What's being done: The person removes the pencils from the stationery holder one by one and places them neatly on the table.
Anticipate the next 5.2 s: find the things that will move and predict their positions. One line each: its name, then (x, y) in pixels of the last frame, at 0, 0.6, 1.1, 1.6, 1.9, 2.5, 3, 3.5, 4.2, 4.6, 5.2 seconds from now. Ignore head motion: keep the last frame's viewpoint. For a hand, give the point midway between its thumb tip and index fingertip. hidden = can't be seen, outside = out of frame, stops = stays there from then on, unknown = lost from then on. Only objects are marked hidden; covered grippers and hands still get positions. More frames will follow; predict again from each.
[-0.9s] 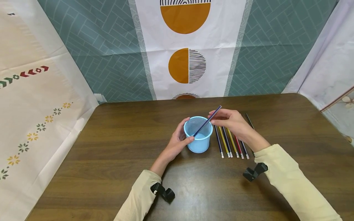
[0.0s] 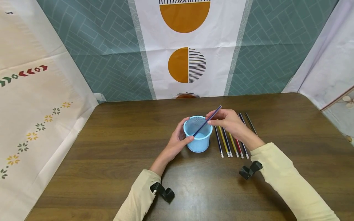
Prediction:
purple striped pencil: (207, 121) (207, 120) (209, 115) (212, 109) (215, 105) (225, 112) (230, 115) (239, 118) (252, 122) (260, 125) (263, 131)
right hand: (206, 119) (205, 117) (209, 109) (212, 102) (214, 97) (222, 100) (226, 100) (234, 103) (246, 109) (253, 112) (256, 119)

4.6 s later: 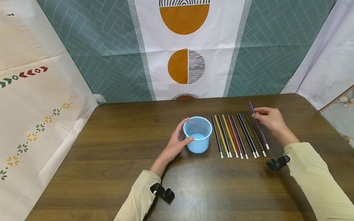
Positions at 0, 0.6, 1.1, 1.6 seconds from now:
purple striped pencil: (259, 126) (262, 131) stops
right hand: (252, 113) (255, 120) stops

